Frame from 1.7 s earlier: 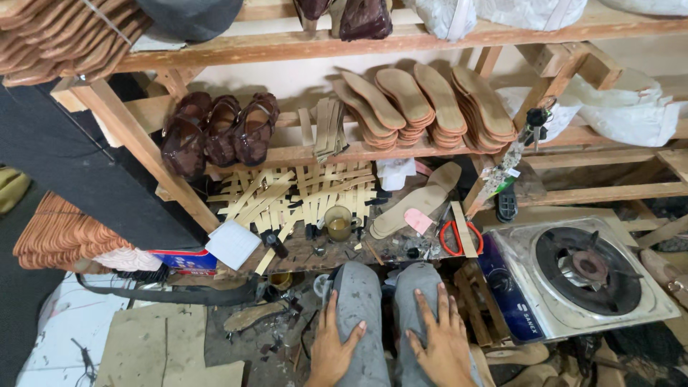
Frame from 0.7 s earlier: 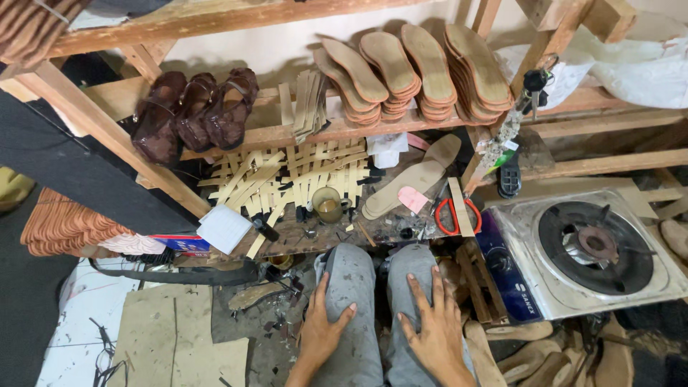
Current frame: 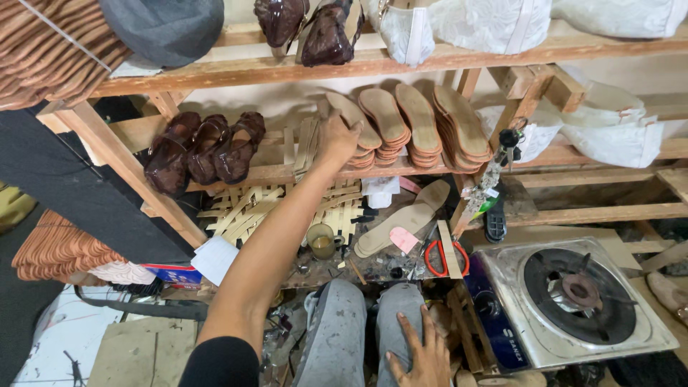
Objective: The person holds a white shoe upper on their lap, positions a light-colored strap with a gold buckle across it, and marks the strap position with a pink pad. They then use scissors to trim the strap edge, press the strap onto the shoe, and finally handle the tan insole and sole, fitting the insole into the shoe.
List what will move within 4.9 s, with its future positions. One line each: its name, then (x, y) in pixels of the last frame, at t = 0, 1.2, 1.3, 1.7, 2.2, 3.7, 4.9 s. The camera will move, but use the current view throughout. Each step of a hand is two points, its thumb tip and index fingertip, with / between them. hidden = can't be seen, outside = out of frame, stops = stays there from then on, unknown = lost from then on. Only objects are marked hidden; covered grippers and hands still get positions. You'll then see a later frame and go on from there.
orange insole with tan underside: (354, 119) (333, 322) (323, 334) (315, 350) (309, 344) (333, 360) (346, 351)
wooden shoe last: hidden hidden hidden outside outside (510, 368) (373, 375)
left hand: (364, 120)/(342, 104) (336, 328)/(338, 294) (328, 332)/(335, 314) (302, 318)/(336, 310) (301, 309)/(329, 302) (311, 322)/(342, 310) (328, 355)/(359, 318)
right hand: (390, 356)/(400, 310) outside/(379, 375) outside/(434, 372) outside outside (501, 384)/(526, 342) outside

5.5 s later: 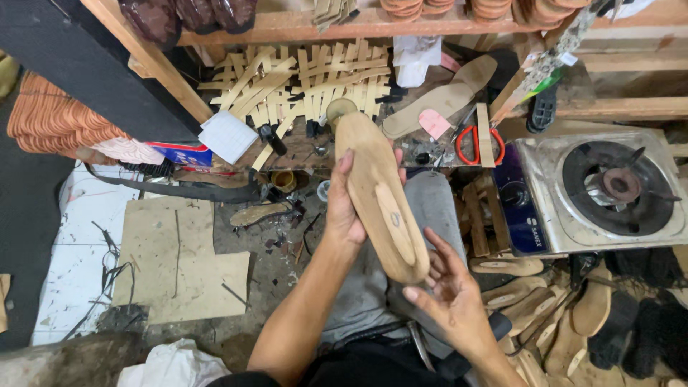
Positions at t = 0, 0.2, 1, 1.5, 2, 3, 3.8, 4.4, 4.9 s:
orange insole with tan underside: hidden hidden hidden (354, 183) (360, 178) (391, 187) (391, 179) (380, 178) (384, 182)
wooden shoe last: (380, 197) (373, 196) (376, 207) (380, 236) (387, 232) hidden hidden hidden hidden
left hand: (347, 152)/(387, 143) (335, 153)/(376, 139) (349, 187)/(376, 151) (318, 200)/(371, 160) (336, 186)/(391, 167) (414, 204)/(446, 185) (358, 198)/(348, 160) (348, 198)/(345, 164) (353, 203)/(350, 167)
right hand: (409, 289)/(428, 229) (405, 279)/(417, 239) (413, 292)/(391, 253) (416, 316)/(400, 258) (422, 316)/(407, 265) (448, 212)/(451, 186) (425, 216)/(381, 185) (419, 218)/(371, 181) (444, 186)/(436, 156)

